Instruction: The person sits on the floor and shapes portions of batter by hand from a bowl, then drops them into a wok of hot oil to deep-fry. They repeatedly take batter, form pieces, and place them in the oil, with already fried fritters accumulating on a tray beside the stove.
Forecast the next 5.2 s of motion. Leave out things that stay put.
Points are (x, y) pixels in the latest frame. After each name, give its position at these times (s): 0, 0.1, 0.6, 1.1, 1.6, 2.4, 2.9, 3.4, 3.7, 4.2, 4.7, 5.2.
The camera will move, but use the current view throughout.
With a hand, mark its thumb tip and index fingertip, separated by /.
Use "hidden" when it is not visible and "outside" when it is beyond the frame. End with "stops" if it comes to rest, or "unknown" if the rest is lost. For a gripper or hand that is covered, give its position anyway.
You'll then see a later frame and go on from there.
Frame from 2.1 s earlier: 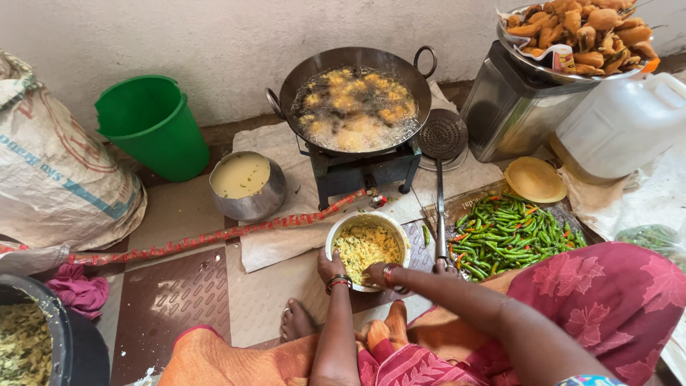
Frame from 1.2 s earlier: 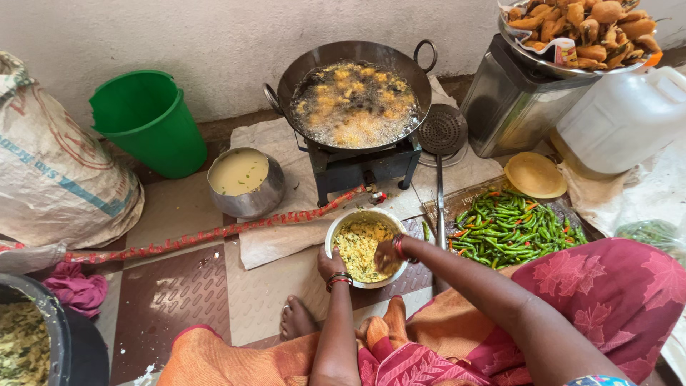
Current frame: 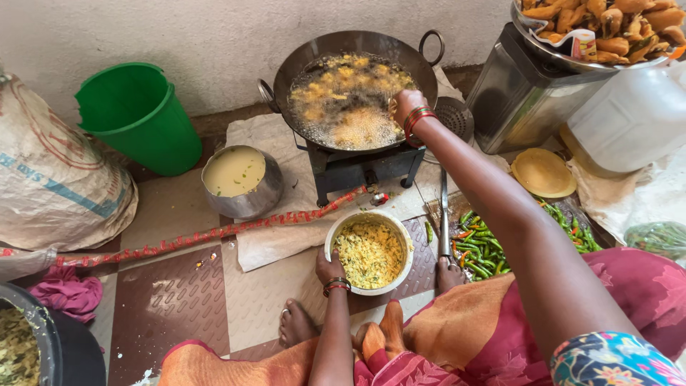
lentil batter fritter: hidden hidden hidden hidden hidden hidden (376, 245) (387, 129) (389, 107) hidden hidden hidden
right hand: (391, 112)/(395, 106) (386, 133)/(382, 135) (335, 257)/(339, 251) (372, 273)/(372, 266) (360, 280)/(360, 275) (358, 282)/(359, 276) (365, 250)/(362, 249) (376, 113)/(376, 120) (373, 102)/(394, 104) (398, 111)/(398, 105) (334, 258)/(330, 248) (374, 283)/(374, 275)

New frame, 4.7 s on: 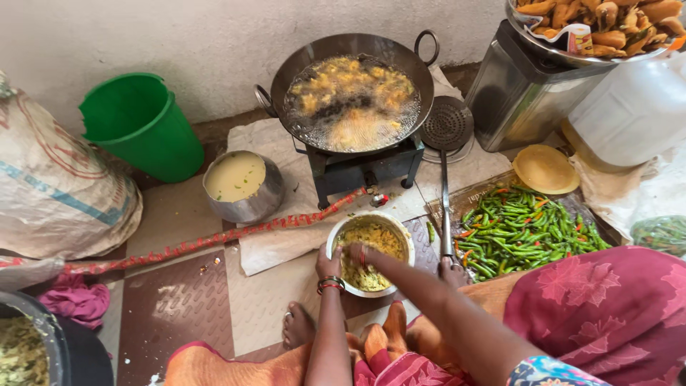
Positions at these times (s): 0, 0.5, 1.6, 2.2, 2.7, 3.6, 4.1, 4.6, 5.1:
lentil batter fritter: hidden hidden (377, 265) (370, 198) (341, 116) hidden hidden hidden hidden
right hand: (338, 261)/(333, 250) (379, 284)/(378, 276) (377, 281)/(368, 274) (357, 186)/(359, 192) (319, 109)/(338, 110) (359, 251)/(355, 241) (355, 286)/(358, 282) (367, 274)/(376, 268) (385, 269)/(384, 261)

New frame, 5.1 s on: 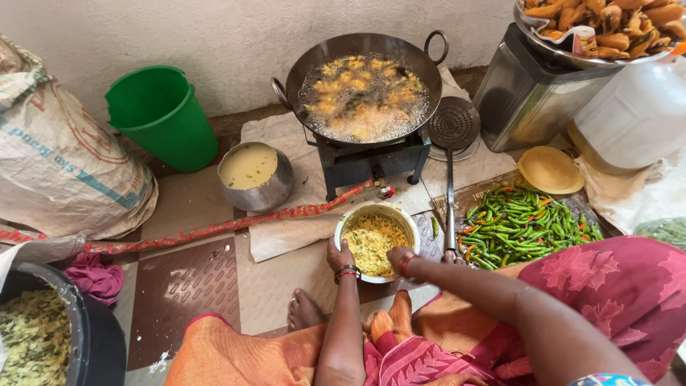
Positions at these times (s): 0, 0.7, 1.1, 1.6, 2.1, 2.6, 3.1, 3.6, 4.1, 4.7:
lentil batter fritter: hidden hidden (383, 240) (387, 128) (362, 133) stops
right hand: (390, 266)/(388, 258) (370, 273)/(374, 268) (371, 247)/(371, 239) (376, 116)/(379, 128) (396, 111)/(401, 108) (368, 245)/(363, 227) (362, 279)/(363, 273) (374, 266)/(376, 264) (361, 263)/(373, 258) (371, 270)/(373, 266)

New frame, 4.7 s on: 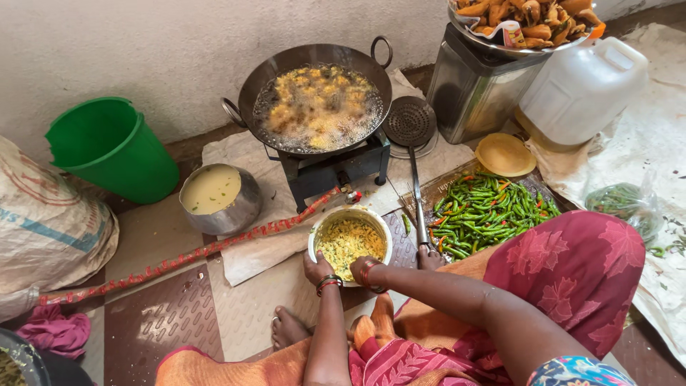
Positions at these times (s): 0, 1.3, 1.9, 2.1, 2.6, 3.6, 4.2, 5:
steel bowl of yellow lentil batter: (350, 246) (357, 251) (356, 250) (355, 250) (352, 251) (355, 247) (362, 248) (362, 255)
lentil batter fritter: (357, 270) (351, 120) hidden hidden hidden hidden hidden hidden
lentil batter fritter: hidden hidden hidden hidden hidden (362, 265) (380, 263) (353, 194)
left hand: (317, 248)/(307, 246) (326, 254)/(318, 255) (324, 253)/(317, 252) (329, 251)/(312, 257) (322, 252)/(310, 251) (323, 247)/(310, 247) (329, 245)/(316, 244) (289, 239)/(289, 243)
right hand: (353, 277)/(355, 272) (347, 123)/(348, 116) (351, 252)/(352, 247) (346, 281)/(335, 270) (368, 273)/(366, 264) (351, 274)/(354, 270) (372, 273)/(371, 269) (341, 183)/(345, 190)

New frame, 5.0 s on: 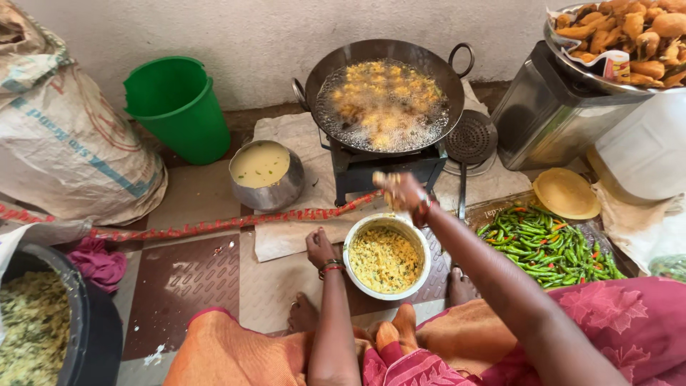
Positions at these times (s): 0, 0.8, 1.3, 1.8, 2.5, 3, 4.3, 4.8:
left hand: (319, 225)/(317, 229) (329, 225)/(329, 222) (354, 240)/(346, 233) (354, 239)/(343, 233) (353, 242)/(343, 235) stops
right hand: (381, 182)/(384, 189) (370, 155)/(365, 154) (351, 280)/(355, 278) (389, 282)/(390, 277) (369, 294)/(370, 287) (386, 287)/(389, 284) (386, 261)/(382, 260) (373, 285)/(367, 275)

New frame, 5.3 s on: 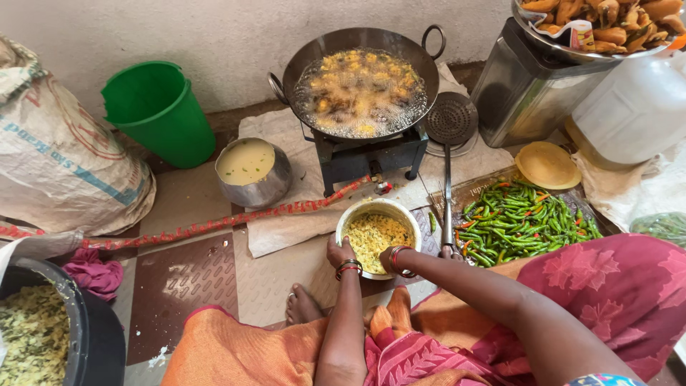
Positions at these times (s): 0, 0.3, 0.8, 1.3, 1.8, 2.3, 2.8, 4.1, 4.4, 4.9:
lentil batter fritter: hidden (388, 230) (390, 113) hidden hidden hidden hidden hidden hidden hidden
lentil batter fritter: hidden hidden hidden hidden hidden hidden hidden (393, 241) (391, 166) (390, 110)
left hand: (346, 233)/(337, 230) (346, 232)/(337, 232) (319, 222)/(317, 221) (326, 229)/(326, 228) (348, 238)/(340, 231) (349, 235)/(341, 230) (347, 231)/(339, 226) (352, 234)/(340, 232) (331, 223)/(329, 228) (323, 224)/(322, 223)
right hand: (387, 270)/(389, 266) (376, 238)/(378, 235) (378, 110)/(392, 104) (396, 122)/(397, 118) (349, 266)/(350, 260) (386, 266)/(387, 263) (374, 267)/(362, 261) (376, 247)/(384, 248) (384, 163)/(387, 162) (388, 110)/(389, 106)

